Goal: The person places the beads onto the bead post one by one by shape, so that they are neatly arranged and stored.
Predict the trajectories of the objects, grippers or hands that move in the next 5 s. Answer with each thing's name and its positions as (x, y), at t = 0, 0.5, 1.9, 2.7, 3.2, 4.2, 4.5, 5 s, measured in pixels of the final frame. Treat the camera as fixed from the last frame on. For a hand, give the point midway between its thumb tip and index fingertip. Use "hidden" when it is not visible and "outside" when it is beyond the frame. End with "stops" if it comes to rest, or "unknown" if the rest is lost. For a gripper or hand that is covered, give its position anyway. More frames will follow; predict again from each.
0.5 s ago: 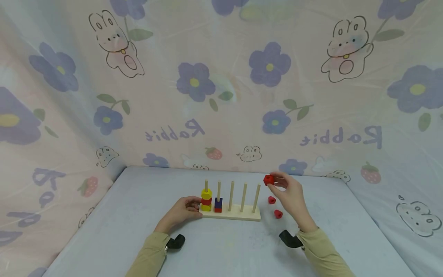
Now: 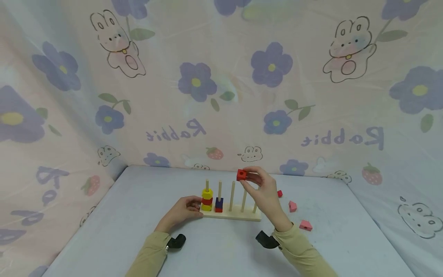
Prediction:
red square bead: (242, 175) (221, 178) (219, 198) stops
red heart bead: (279, 215) (279, 215) (279, 215) (279, 215) (280, 214) (263, 181) (243, 180) (233, 183)
right hand: (244, 177) (223, 179) (232, 210) (275, 210) (279, 213) (263, 183) (243, 181) (234, 183)

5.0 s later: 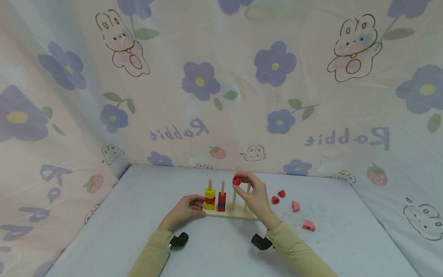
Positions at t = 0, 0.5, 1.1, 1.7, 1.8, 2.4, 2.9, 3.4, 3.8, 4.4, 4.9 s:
red heart bead: (236, 182) (235, 201) (233, 209) stops
red heart bead: (276, 200) (276, 200) (276, 200) (276, 200) (276, 200) (276, 200) (277, 198) (276, 200) (275, 183) (250, 171) (236, 180)
right hand: (237, 182) (236, 198) (239, 203) (262, 210) (268, 207) (281, 198) (275, 199) (277, 201) (275, 184) (251, 173) (237, 180)

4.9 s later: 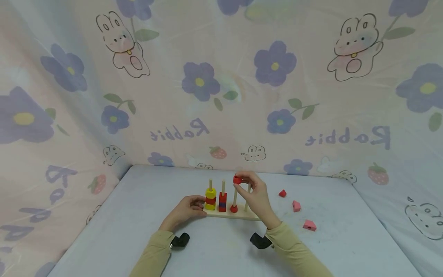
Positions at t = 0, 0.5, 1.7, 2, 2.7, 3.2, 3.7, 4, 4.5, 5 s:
red heart bead: (237, 180) (237, 184) (234, 205) stops
red heart bead: (282, 193) (282, 193) (282, 193) (282, 193) (283, 194) (282, 197) (277, 200) (275, 201) (275, 201) (278, 181)
right hand: (238, 180) (238, 183) (249, 208) (267, 210) (286, 194) (282, 199) (277, 202) (275, 203) (276, 203) (280, 184)

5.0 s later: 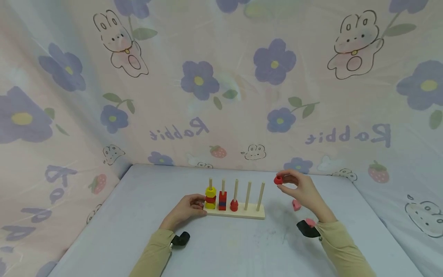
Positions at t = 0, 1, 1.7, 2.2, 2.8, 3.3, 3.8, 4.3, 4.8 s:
red heart bead: (278, 180) (237, 180) (236, 190) (235, 199) stops
pink triangle bead: (310, 222) (310, 222) (310, 222) (310, 222) (310, 222) (310, 222) (309, 224) (309, 226) (298, 195)
right hand: (280, 183) (237, 182) (238, 192) (242, 203) (278, 211) (317, 215) (314, 223) (312, 227) (301, 197)

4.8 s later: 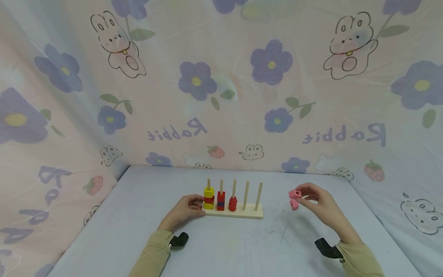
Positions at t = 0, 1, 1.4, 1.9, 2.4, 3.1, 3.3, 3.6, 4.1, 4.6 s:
pink triangle bead: (295, 194) (247, 181) (245, 199) (244, 207) stops
pink triangle bead: (294, 204) (294, 204) (294, 204) (294, 204) (294, 204) (294, 204) (294, 204) (294, 204) (289, 205) (288, 196)
right hand: (299, 196) (250, 183) (249, 200) (248, 208) (269, 199) (298, 198) (300, 202) (298, 206) (293, 206) (292, 196)

